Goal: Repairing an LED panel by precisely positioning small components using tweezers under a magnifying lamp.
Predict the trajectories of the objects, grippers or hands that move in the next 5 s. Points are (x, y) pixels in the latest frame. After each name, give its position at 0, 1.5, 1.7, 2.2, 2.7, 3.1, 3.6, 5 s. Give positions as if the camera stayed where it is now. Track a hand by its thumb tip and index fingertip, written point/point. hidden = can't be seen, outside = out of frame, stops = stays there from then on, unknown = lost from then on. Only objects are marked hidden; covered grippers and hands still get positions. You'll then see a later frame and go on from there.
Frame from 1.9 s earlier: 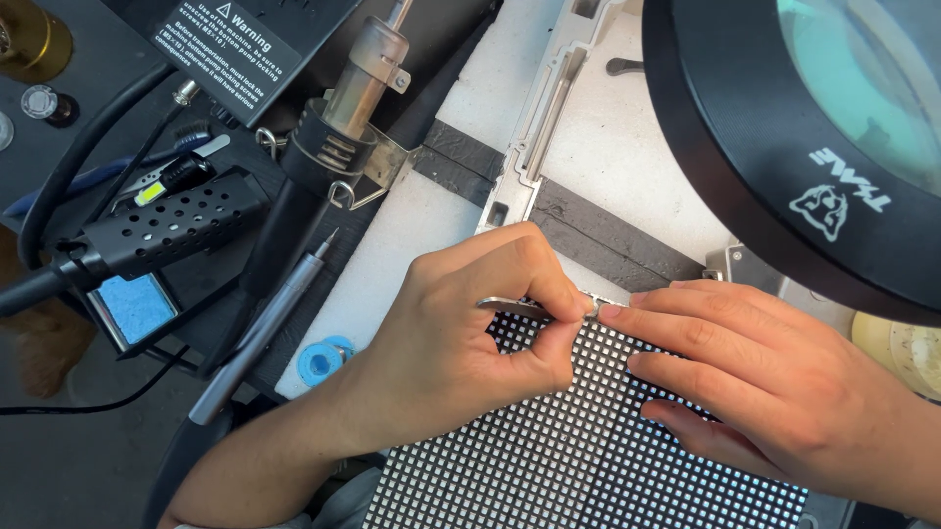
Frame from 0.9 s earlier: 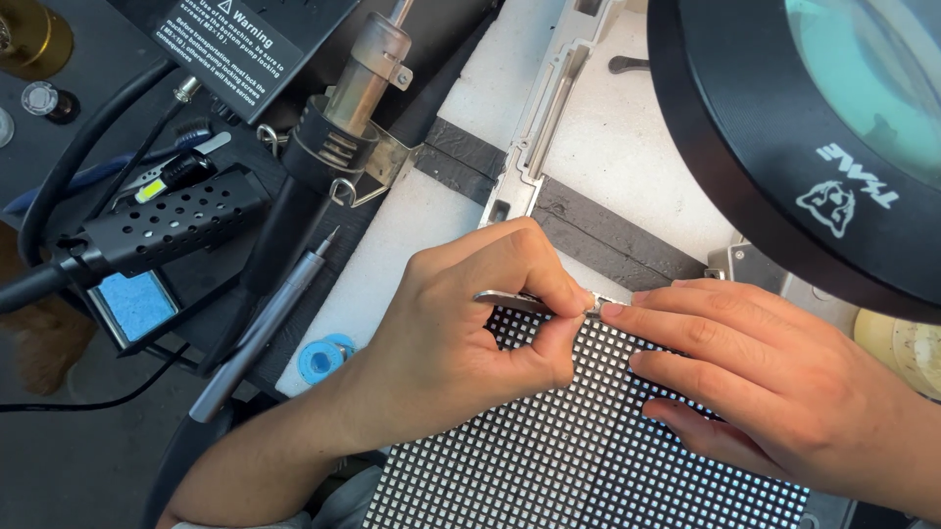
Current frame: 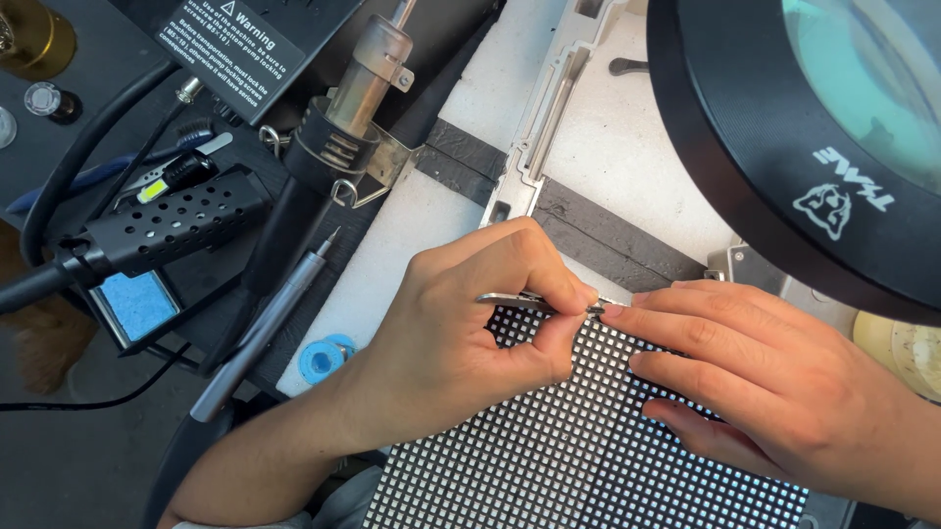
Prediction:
dark metal tweezers: (531, 303) (606, 414) (564, 377) (519, 353) (524, 361) (517, 363) (513, 370) (555, 394)
left hand: (568, 311)/(566, 314) (643, 404)/(684, 398) (615, 391)/(651, 351) (563, 351)/(591, 352) (539, 348)/(565, 354) (533, 345)/(552, 354) (525, 340)/(553, 352) (611, 369)/(611, 375)
right hand: (650, 417)/(630, 363) (692, 361)/(673, 333) (703, 354)/(691, 337) (671, 368)/(700, 298) (644, 395)/(628, 335) (638, 386)/(615, 320) (634, 383)/(609, 323) (669, 388)/(648, 322)

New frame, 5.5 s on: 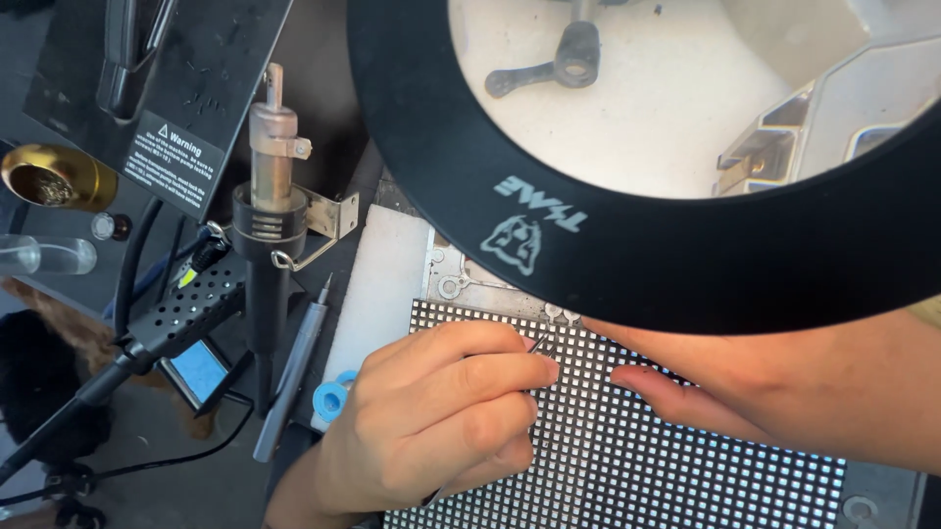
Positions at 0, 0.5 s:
dark metal tweezers: (482, 417) (508, 406)
left hand: (537, 411)/(521, 410) (569, 418)/(543, 409)
right hand: (632, 394)/(588, 291) (627, 394)/(691, 335)

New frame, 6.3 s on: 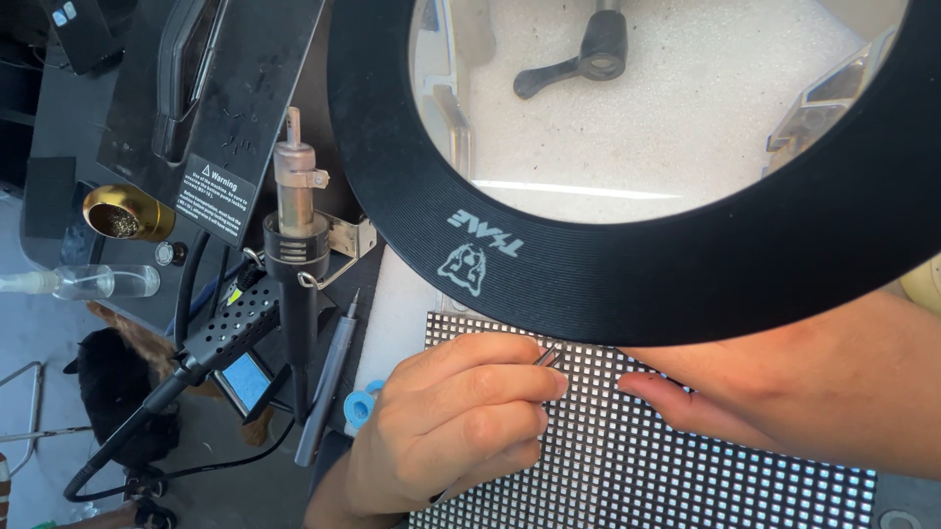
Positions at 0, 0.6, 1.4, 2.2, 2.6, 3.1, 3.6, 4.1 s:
left hand: (546, 433)/(538, 418) (540, 433)/(536, 421) (535, 433)/(535, 418) (538, 438)/(538, 420) (542, 442)/(537, 424) (533, 445)/(540, 419) stops

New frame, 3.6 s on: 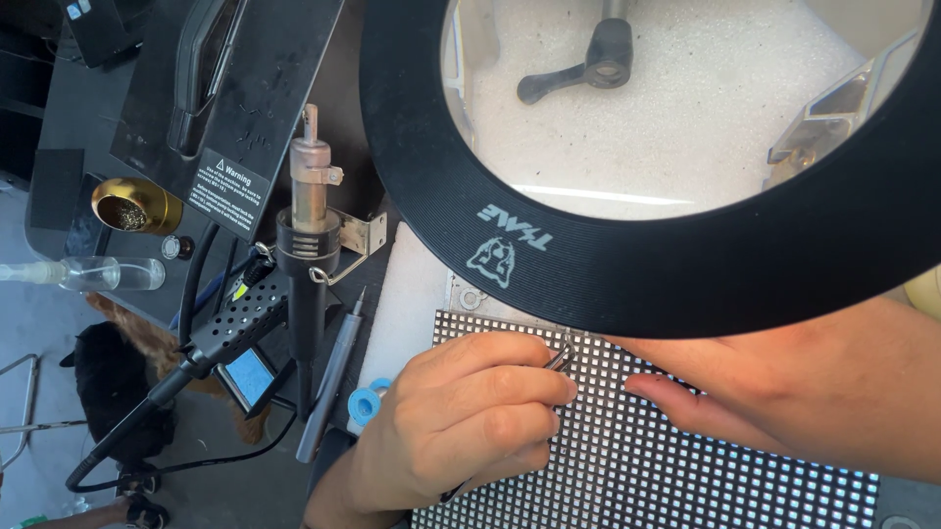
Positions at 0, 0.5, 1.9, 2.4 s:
dark metal tweezers: (506, 420) (508, 417) (485, 436) (227, 446)
left hand: (551, 443)/(552, 420) (552, 447)/(553, 422) (530, 446)/(532, 424) (264, 449)/(204, 436)
right hand: (641, 394)/(592, 323) (642, 395)/(597, 325) (643, 403)/(602, 321) (624, 441)/(567, 381)

